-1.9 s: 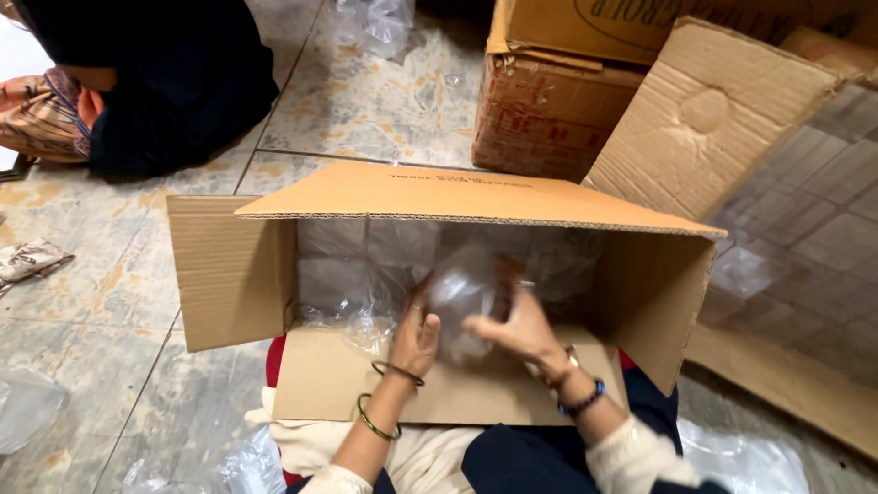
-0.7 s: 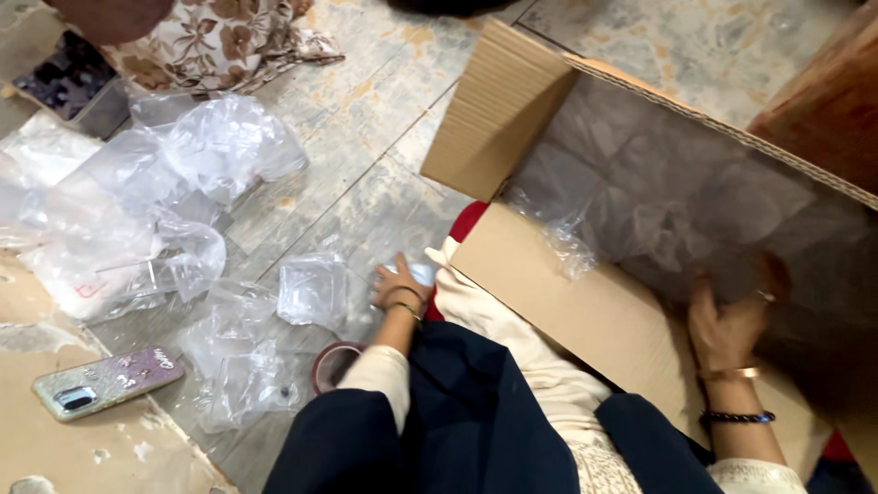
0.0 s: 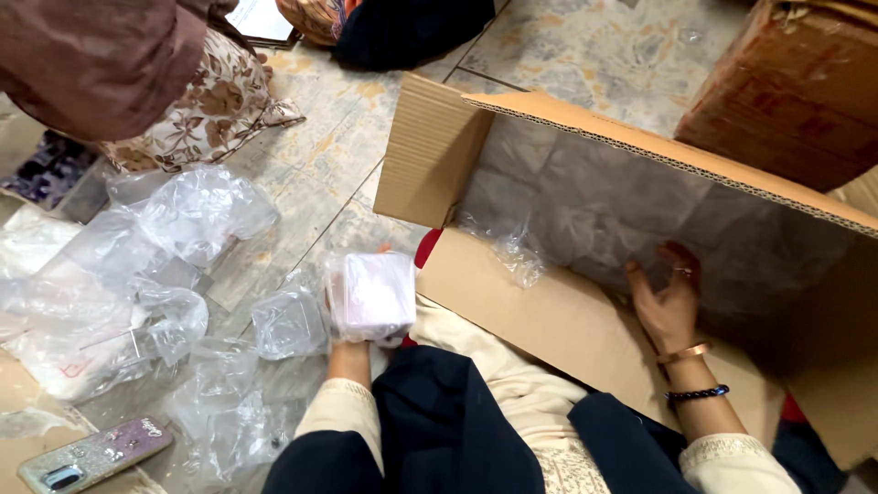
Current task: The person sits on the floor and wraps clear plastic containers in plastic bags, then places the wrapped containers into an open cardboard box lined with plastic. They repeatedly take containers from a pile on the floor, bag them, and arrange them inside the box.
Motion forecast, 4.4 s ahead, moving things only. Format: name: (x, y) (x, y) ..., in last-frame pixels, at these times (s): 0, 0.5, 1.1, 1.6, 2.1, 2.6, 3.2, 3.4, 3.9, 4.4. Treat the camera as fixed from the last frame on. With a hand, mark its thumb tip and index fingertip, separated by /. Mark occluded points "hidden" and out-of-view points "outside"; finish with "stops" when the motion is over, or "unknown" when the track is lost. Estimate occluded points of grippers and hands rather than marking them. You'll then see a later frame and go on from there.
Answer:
bagged clear plastic container: (373, 295) (364, 294) (387, 272) (443, 252) (564, 234) (636, 281) (721, 292) (705, 276) hidden hidden
bagged clear plastic container: (289, 321) (289, 321) (289, 321) (289, 321) (289, 321) (289, 321) (289, 321) (289, 321) (289, 321) (273, 287)
left hand: (399, 283)/(369, 243) (396, 284)/(372, 251) (390, 330)/(367, 302) (365, 328)/(349, 321) (472, 310)/(468, 311) (610, 300)/(606, 275) (563, 280)/(537, 228) (565, 279)/(539, 222) (436, 244)/(422, 221) (301, 281)/(250, 273)
right hand: (629, 264)/(659, 247) (437, 270)/(433, 232) (404, 275)/(377, 251) (472, 263)/(437, 256) (604, 230)/(584, 223) (624, 316)/(626, 277) (673, 296)/(702, 293) (646, 288)/(701, 260) (640, 287)/(689, 264) (643, 288)/(683, 271)

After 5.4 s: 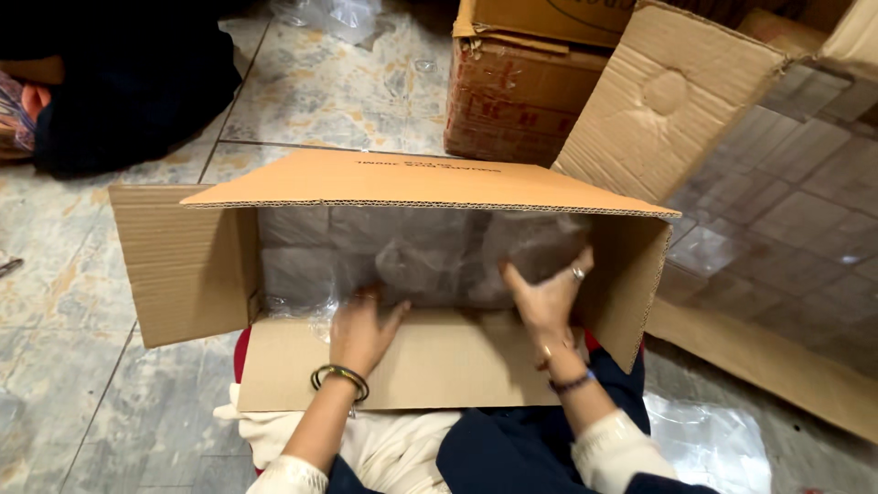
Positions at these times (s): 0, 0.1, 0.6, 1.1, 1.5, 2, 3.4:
bagged clear plastic container: outside outside outside outside outside (370, 306) (557, 267)
left hand: (411, 305)/(388, 292) (409, 307)/(388, 303) (297, 320)/(284, 307) outside (124, 481)/outside (355, 305)/(370, 275) (408, 307)/(393, 288)
right hand: (499, 258)/(579, 229) (477, 240)/(545, 202) (486, 290)/(509, 271) (470, 279)/(480, 276) (466, 287)/(481, 280) (449, 353)/(480, 264) (542, 285)/(538, 259)

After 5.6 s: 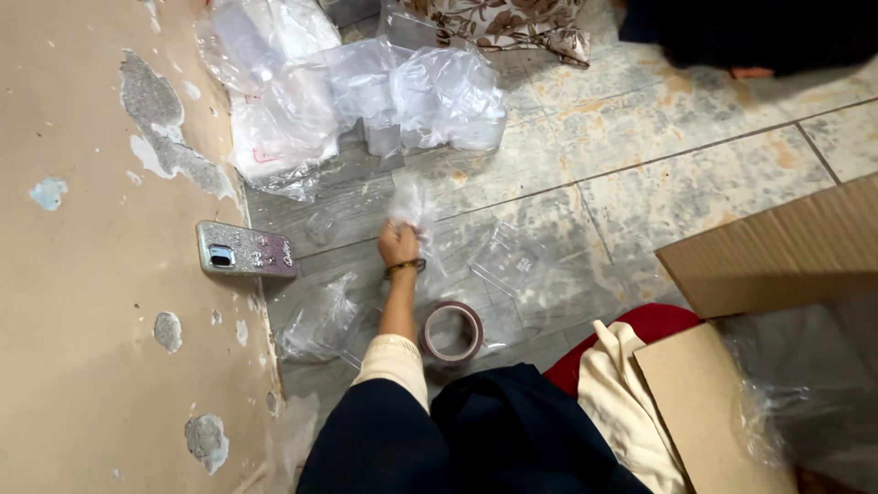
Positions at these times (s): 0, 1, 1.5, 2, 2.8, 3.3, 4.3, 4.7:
clear plastic bag: (322, 320) (354, 284) (349, 339) (341, 319) (295, 257) (247, 199) (303, 276) (355, 345)
left hand: (409, 214)/(402, 214) (369, 279)/(356, 240) (352, 349)/(343, 313) (329, 324)/(317, 289) (269, 218)/(279, 222) (211, 189)/(192, 171) (317, 253)/(279, 269) (385, 343)/(372, 324)
right hand: (791, 452)/(794, 462) (799, 473)/(794, 481) (792, 457)/(786, 463) (796, 451)/(791, 458) (795, 450)/(789, 457) (803, 456)/(795, 461) (806, 460)/(801, 469) (809, 464)/(805, 476)

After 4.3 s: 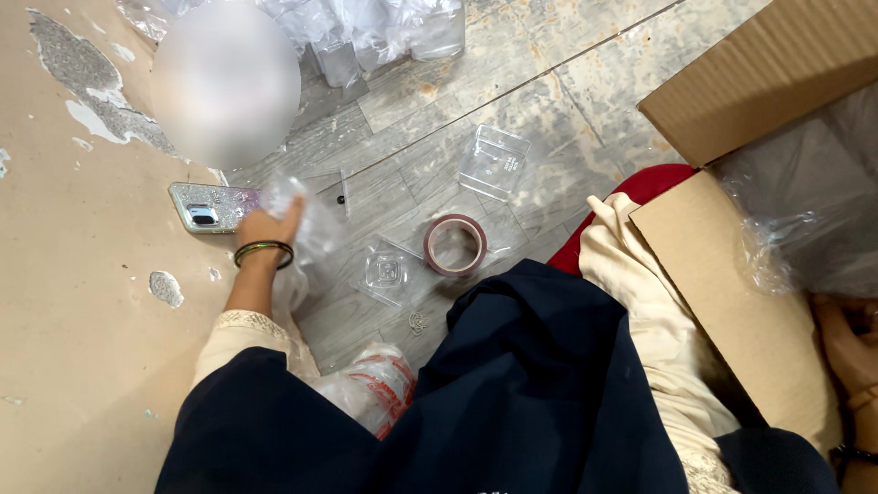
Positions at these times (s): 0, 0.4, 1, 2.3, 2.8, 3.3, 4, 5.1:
clear plastic bag: (298, 233) (365, 288) (376, 301) (348, 217) (776, 373) (345, 293) (696, 277) (656, 294)
clear square plastic container: (386, 274) (386, 274) (386, 274) (386, 274) (386, 274) (390, 273) outside outside
clear square plastic lid: (324, 198) (324, 198) (324, 198) (394, 118) (853, 348) (779, 343) (812, 417) (852, 381)
left hand: (303, 203)/(271, 229) (392, 277)/(375, 263) (372, 268)/(364, 262) (354, 145)/(371, 145) (779, 359)/(798, 311) (370, 273)/(352, 255) (835, 259)/(809, 240) (770, 284)/(740, 310)
right hand: (817, 296)/(813, 307) (820, 298)/(818, 311) (816, 297)/(804, 308) outside outside/(865, 311) (863, 336)/(863, 344) (856, 417)/(862, 395) (762, 382)/outside

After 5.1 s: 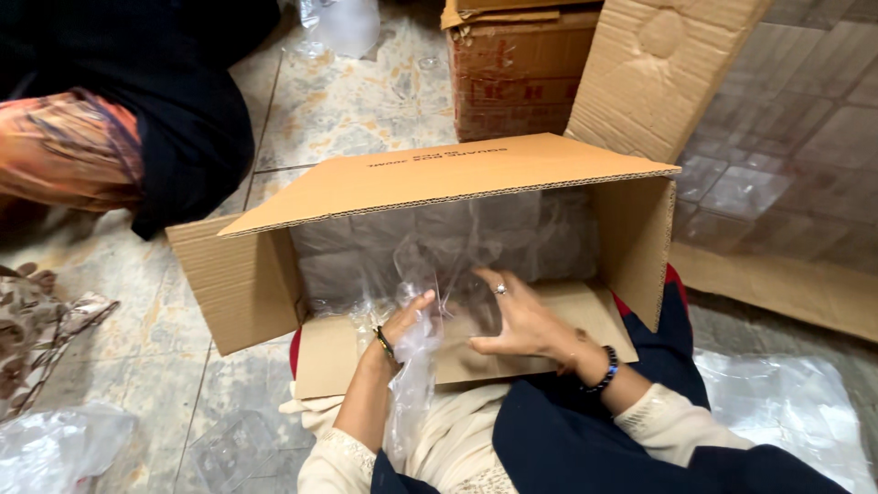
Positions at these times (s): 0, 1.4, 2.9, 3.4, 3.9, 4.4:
clear plastic bag: (412, 364) (423, 355) (426, 349) (414, 346) (487, 291) (480, 309)
clear square plastic container: (460, 305) (455, 300) (458, 289) (483, 275) hidden hidden
clear square plastic lid: (475, 305) (471, 300) (476, 285) (491, 270) hidden hidden
left hand: (431, 291)/(451, 309) (428, 315)/(424, 269) (406, 303)/(424, 260) (393, 274)/(401, 275) (393, 277)/(402, 265) (471, 294)/(474, 289)
right hand: (474, 345)/(477, 268) (461, 336)/(466, 281) (476, 315)/(483, 251) (466, 318)/(479, 267) (529, 245)/(525, 237) (515, 257)/(524, 263)

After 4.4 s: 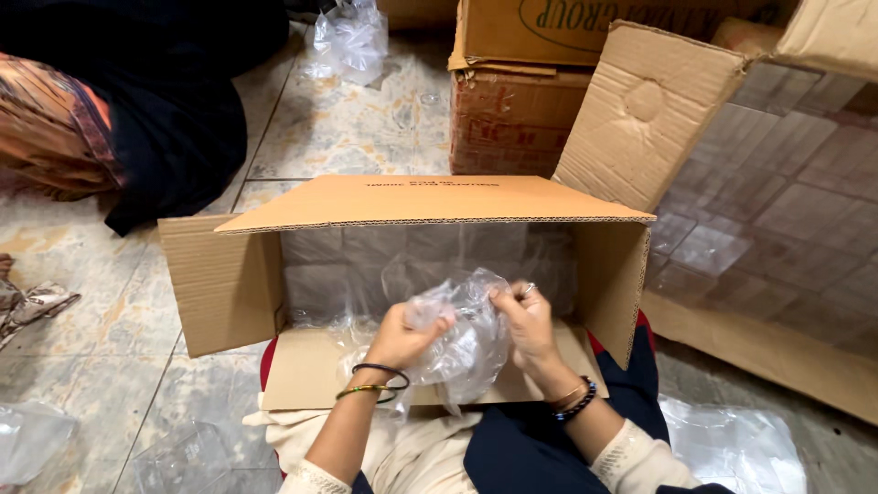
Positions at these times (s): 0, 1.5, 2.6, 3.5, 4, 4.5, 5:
clear plastic bag: (456, 336) (447, 347) (417, 317) (406, 370) (415, 380) (421, 379) (422, 385)
clear square plastic container: hidden hidden (436, 322) (429, 369) (432, 394) (437, 399) (438, 402)
left hand: (449, 321)/(452, 316) (422, 296)/(425, 292) (396, 332)/(396, 333) (386, 385)/(412, 370) (409, 402)/(412, 371) (426, 402)/(424, 359) (434, 410)/(426, 355)
right hand: (494, 288)/(503, 296) (497, 290)/(485, 297) (472, 322)/(456, 318) (497, 334)/(472, 341) (477, 376)/(474, 355) (459, 435)/(463, 351) (462, 439)/(464, 357)

